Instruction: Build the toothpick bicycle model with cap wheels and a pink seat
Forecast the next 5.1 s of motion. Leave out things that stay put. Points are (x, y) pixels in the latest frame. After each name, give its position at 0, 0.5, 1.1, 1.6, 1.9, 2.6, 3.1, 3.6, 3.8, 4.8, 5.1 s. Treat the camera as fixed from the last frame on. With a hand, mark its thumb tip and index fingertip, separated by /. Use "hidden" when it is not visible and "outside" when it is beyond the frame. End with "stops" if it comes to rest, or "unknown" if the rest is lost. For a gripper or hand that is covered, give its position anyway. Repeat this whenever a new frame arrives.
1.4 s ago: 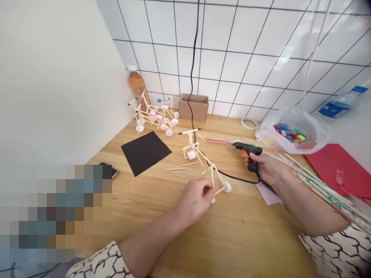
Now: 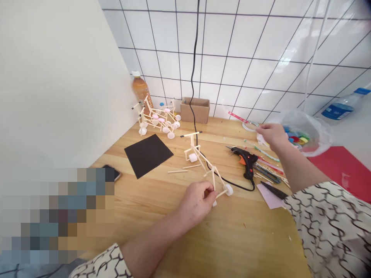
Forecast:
black hot glue gun: (246, 158) (246, 158) (246, 158) (246, 158) (246, 158) (246, 158) (246, 158) (247, 156) (247, 156) (305, 140) (317, 147)
red plastic wrapper strip: (241, 119) (311, 153) hidden hidden hidden hidden hidden hidden hidden hidden hidden
right hand: (257, 130)/(258, 133) (303, 152)/(302, 153) (234, 144)/(232, 145) (234, 145)/(232, 148) (236, 144)/(233, 146) (239, 140)/(237, 142) (292, 155)/(291, 157) (244, 164)/(256, 175) (244, 165)/(252, 174) (290, 156)/(290, 155) (294, 166)/(300, 157)

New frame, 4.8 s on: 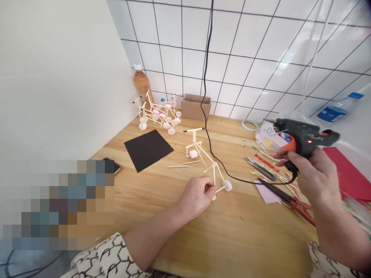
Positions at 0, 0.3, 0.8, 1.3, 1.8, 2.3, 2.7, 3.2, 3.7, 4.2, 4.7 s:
black hot glue gun: (303, 137) (313, 144) (287, 160) (252, 154) (238, 150) stops
right hand: (287, 153)/(288, 152) (291, 162)/(297, 153) (275, 179)/(275, 172) (250, 162)/(251, 167) (241, 158)/(240, 160) (220, 177)/(221, 184) (220, 177)/(222, 184) (221, 178)/(224, 184) (222, 179)/(225, 186) (220, 175)/(221, 181) (219, 175)/(221, 181)

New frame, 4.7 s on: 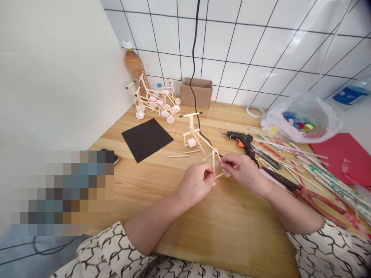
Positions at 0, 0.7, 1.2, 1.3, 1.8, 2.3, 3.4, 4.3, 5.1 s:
red-handled pliers: (299, 191) (299, 191) (299, 191) (299, 191) (299, 191) (299, 191) hidden (264, 198) (264, 197)
right hand: (222, 164)/(223, 170) (222, 165)/(222, 170) (223, 166)/(221, 170) (223, 166)/(221, 169) (248, 147)/(248, 151) (267, 148)/(272, 154) unknown

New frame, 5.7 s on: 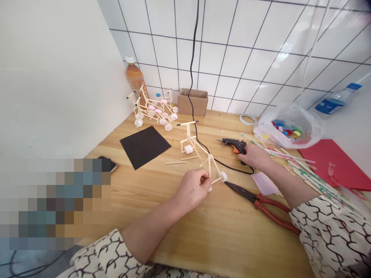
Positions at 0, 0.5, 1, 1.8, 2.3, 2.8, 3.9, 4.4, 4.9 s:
black hot glue gun: (237, 145) (250, 132) (289, 122) (286, 134) (270, 160) (249, 194) (235, 206) stops
right hand: (239, 156)/(242, 156) (255, 145)/(254, 144) (286, 134)/(285, 136) (278, 146)/(278, 150) (260, 175)/(256, 163) (256, 207)/(248, 191) (254, 218)/(244, 205) stops

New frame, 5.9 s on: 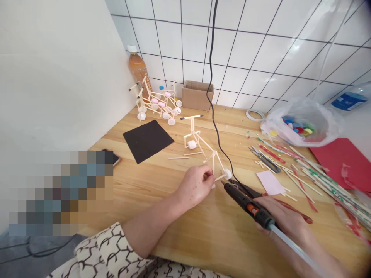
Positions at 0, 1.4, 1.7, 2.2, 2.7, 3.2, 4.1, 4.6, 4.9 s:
black hot glue gun: (248, 205) (241, 202) (243, 203) (243, 203) (242, 202) (245, 202) (246, 201) (244, 199) (244, 197)
right hand: (262, 220)/(250, 205) (252, 214)/(247, 215) (254, 215)/(246, 213) (252, 214)/(246, 215) (251, 214)/(246, 215) (253, 212)/(248, 215) (254, 214)/(247, 211) (251, 212)/(243, 207) (249, 210)/(245, 210)

